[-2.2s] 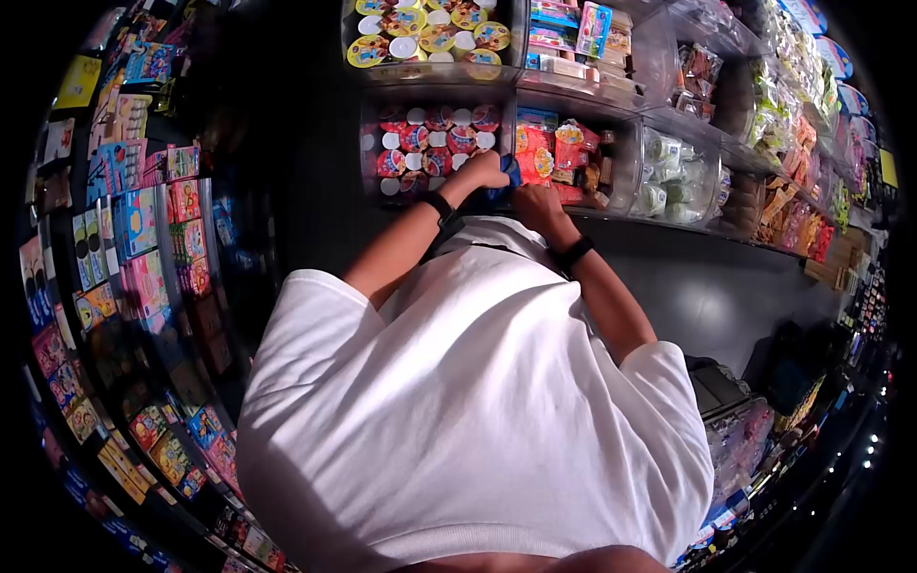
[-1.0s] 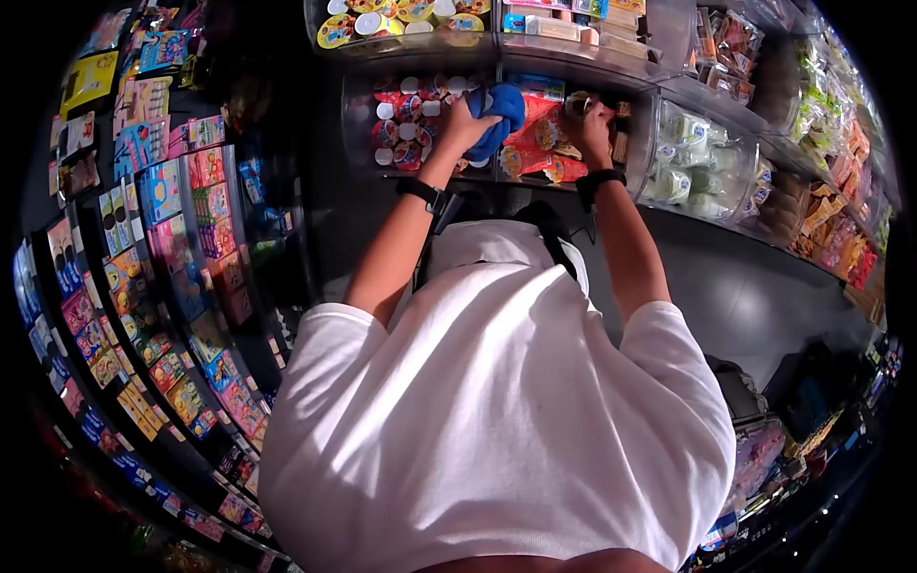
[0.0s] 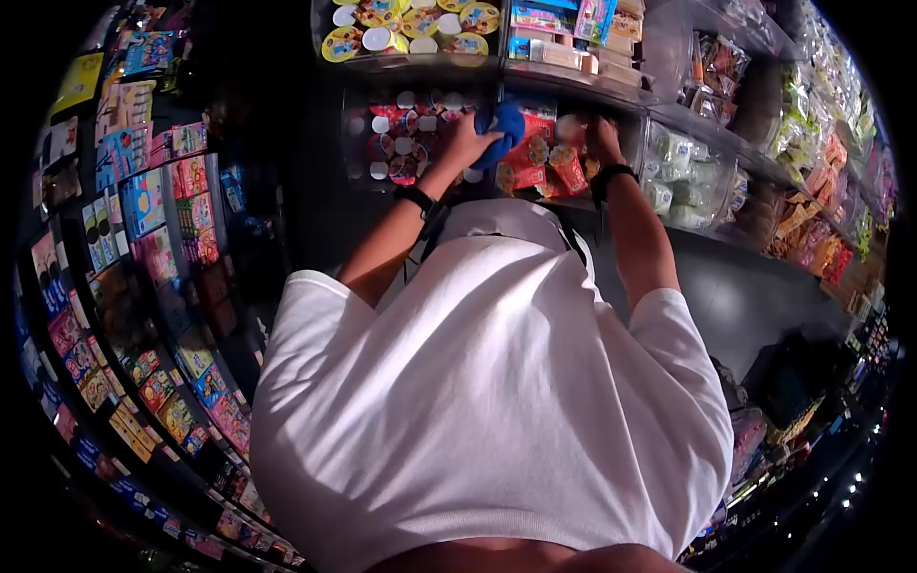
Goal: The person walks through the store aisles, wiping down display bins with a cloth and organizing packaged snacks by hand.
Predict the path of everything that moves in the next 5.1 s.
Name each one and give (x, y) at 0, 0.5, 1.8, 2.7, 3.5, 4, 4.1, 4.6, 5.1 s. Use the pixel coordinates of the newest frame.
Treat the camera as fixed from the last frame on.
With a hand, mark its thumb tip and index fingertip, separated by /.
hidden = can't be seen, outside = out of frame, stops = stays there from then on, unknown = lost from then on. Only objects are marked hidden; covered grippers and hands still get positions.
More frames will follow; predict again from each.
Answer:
blue cleaning cloth: (502, 132) (495, 158) (503, 127) (498, 139) (500, 144) (506, 104) (506, 110) (496, 159) (503, 111)
red snack cup with orange lid: (566, 166) (566, 166) (566, 166) (562, 164) (564, 167) (569, 149) (570, 151) (583, 144) (569, 145)
left hand: (503, 134)/(492, 114) (498, 164)/(494, 145) (505, 124)/(492, 110) (505, 137)/(491, 119) (509, 148)/(487, 123) (511, 97)/(488, 86) (509, 109)/(490, 91) (505, 163)/(492, 143) (507, 107)/(488, 97)
right hand: (591, 123)/(586, 114) (593, 122)/(591, 120) (587, 135)/(582, 138) (574, 128)/(571, 123) (567, 136)/(564, 136) (551, 175)/(567, 147) (553, 174)/(568, 135) (573, 140)/(597, 141) (560, 156)/(574, 127)

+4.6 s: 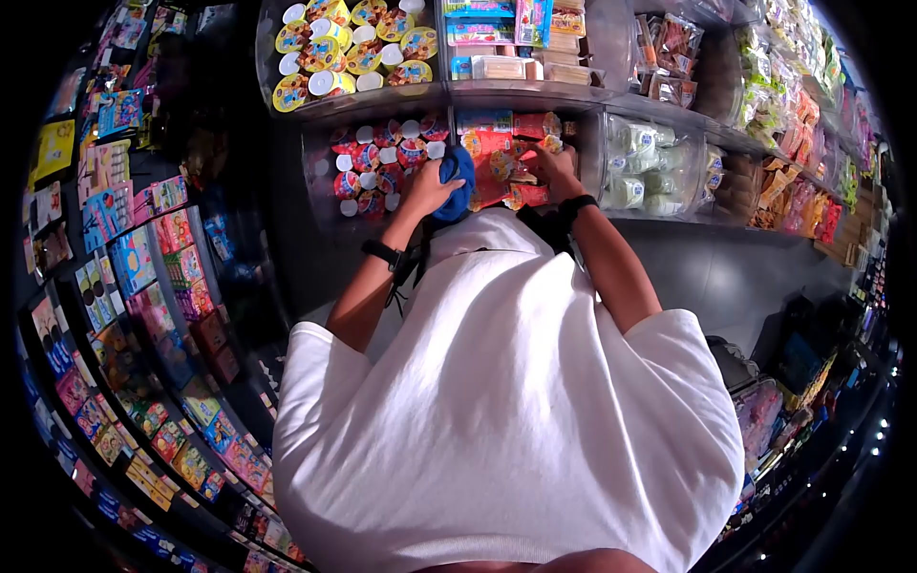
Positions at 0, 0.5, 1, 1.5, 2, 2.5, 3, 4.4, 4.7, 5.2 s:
blue cleaning cloth: (456, 182) (455, 133) (456, 159) (455, 160) (454, 183) (459, 131) (458, 177) (455, 148) (457, 152) (457, 138)
left hand: (464, 185)/(450, 166) (458, 129)/(439, 121) (461, 159)/(446, 151) (459, 159)/(445, 147) (458, 188)/(441, 177) (458, 136)/(439, 123) (461, 179)/(442, 169) (456, 144)/(442, 131) (457, 147)/(443, 132) (459, 134)/(439, 126)
right hand: (533, 148)/(558, 145) (523, 166)/(533, 135) (526, 165)/(533, 135) (540, 138)/(569, 143) (544, 123)/(547, 124) (551, 130)/(549, 122) (541, 125)/(550, 114) (531, 163)/(534, 136) (537, 166)/(553, 126) (530, 163)/(547, 128)

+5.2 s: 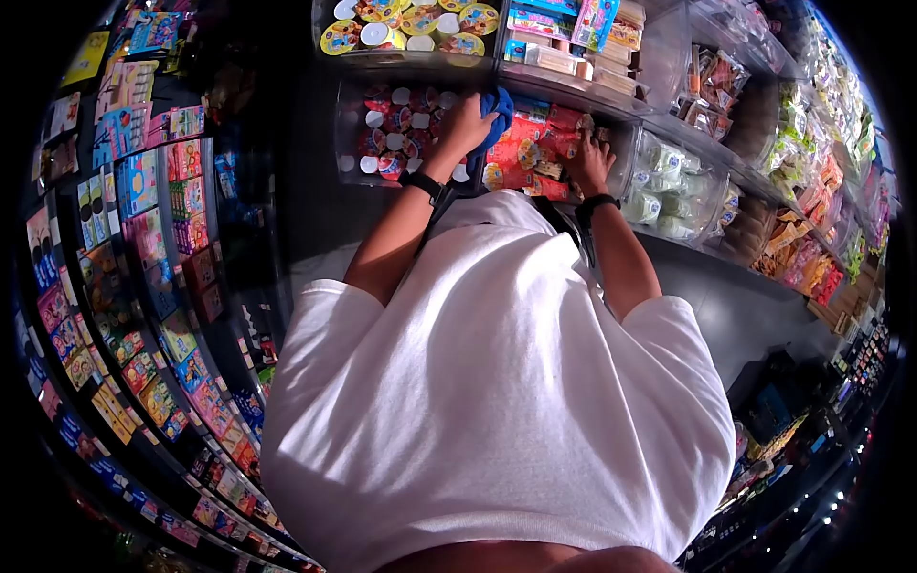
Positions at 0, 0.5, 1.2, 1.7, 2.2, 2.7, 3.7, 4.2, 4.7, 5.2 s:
blue cleaning cloth: (496, 117) (490, 147) (493, 117) (487, 151) (493, 95) (485, 167) (373, 189) (387, 183) (385, 183) (317, 116)
left hand: (499, 114)/(481, 102) (493, 147)/(480, 129) (498, 127)/(485, 109) (476, 170)/(471, 154) (496, 107)/(481, 89) (476, 181)/(470, 151) (376, 224)/(383, 187) (382, 210)/(399, 185) (365, 211)/(392, 192) (305, 108)/(310, 90)
right hand: (558, 158)/(582, 128) (550, 165)/(566, 147) (528, 206)/(529, 182) (478, 192)/(485, 169) (476, 123)/(497, 110) (478, 194)/(489, 188) (390, 218)/(395, 212) (398, 209)/(408, 207) (378, 204)/(393, 196) (330, 137)/(338, 124)

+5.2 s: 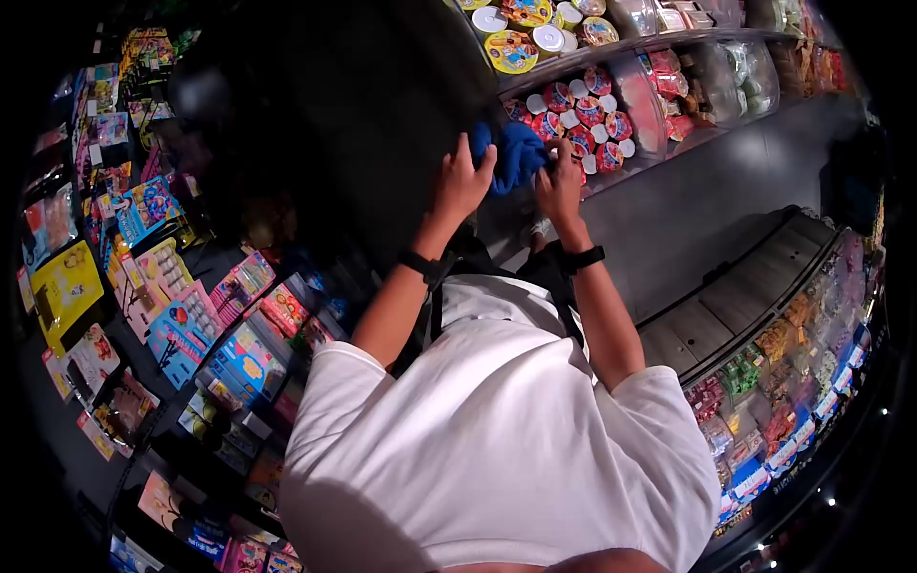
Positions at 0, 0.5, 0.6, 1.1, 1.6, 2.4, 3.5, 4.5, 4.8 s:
blue cleaning cloth: (510, 155) (534, 194) (537, 198) (521, 137) (531, 180) (593, 223) (634, 191) (715, 165) (702, 164)
left hand: (493, 151)/(465, 135) (525, 182)/(525, 173) (531, 193)/(532, 178) (522, 157)/(505, 125) (528, 181)/(518, 153) (573, 233)/(559, 214) (614, 200)/(613, 193) (701, 165)/(720, 149) (692, 166)/(706, 151)
right hand: (545, 168)/(548, 150) (563, 214)/(552, 189) (556, 224)/(553, 193) (527, 171)/(535, 150) (546, 210)/(554, 188) (610, 228)/(612, 214) (651, 196)/(650, 180) (718, 166)/(714, 154) (694, 166)/(693, 152)

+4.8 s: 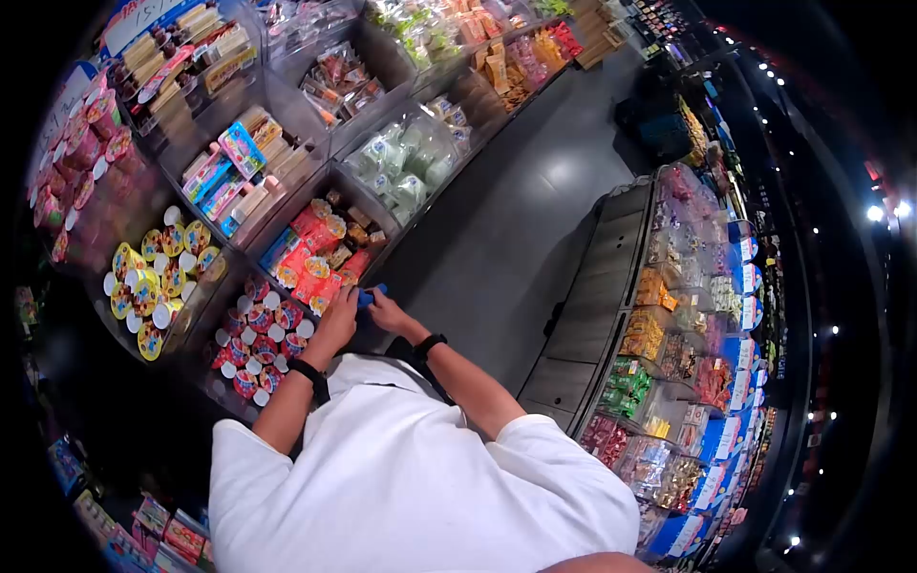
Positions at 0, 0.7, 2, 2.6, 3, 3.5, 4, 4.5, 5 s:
blue cleaning cloth: (368, 298) (379, 270) (345, 309) (332, 288) (310, 246) (197, 212) (197, 195) (204, 207) (185, 188)
left hand: (350, 313)/(356, 289) (376, 292)/(367, 266) (344, 327)/(322, 332) (319, 266)/(321, 277) (327, 270)/(312, 234) (202, 215)/(183, 221) (198, 196)/(178, 207) (208, 210)/(187, 211) (189, 186)/(166, 190)
right hand: (368, 303)/(364, 289) (393, 279)/(374, 256) (355, 291)/(354, 287) (364, 287)/(354, 284) (321, 250)/(299, 216) (274, 163)/(274, 140) (231, 156)/(243, 120) (232, 164)/(234, 119) (278, 143)/(241, 136)

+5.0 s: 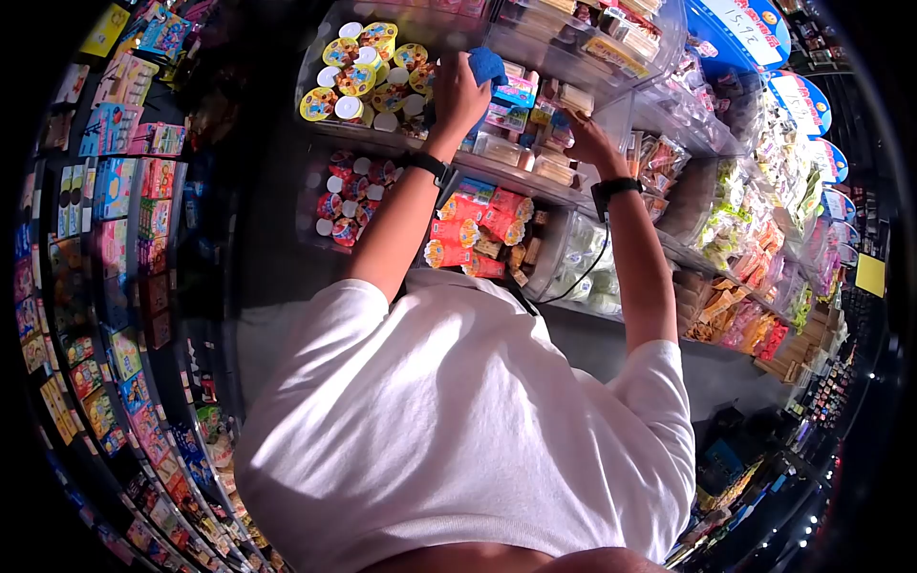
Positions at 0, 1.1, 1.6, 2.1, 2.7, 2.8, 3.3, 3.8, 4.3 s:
blue cleaning cloth: (483, 77) (459, 73) (453, 82) (459, 72) (453, 86) (450, 86) (451, 77) (460, 58) (463, 62)
long blue snack pack: hidden (500, 103) (500, 103) (491, 118) (493, 137) (493, 141) stops
long blue snack pack: hidden (505, 86) (505, 86) (505, 86) (505, 86) (505, 86) (505, 92) (490, 137) (501, 114)
left hand: (487, 80)/(471, 57) (475, 94)/(451, 76) (467, 97)/(447, 85) (466, 86)/(450, 66) (461, 113)/(448, 94) (458, 114)/(443, 96) (463, 107)/(449, 96) (470, 89)/(455, 73) (475, 94)/(460, 74)
right hand: (569, 146)/(559, 105) (499, 159)/(491, 128) (497, 159)/(497, 127) (490, 135)/(500, 113) (499, 148)/(503, 133) (496, 150)/(494, 144) (519, 108)/(528, 84) (503, 149)/(505, 132) (546, 92)/(549, 85)

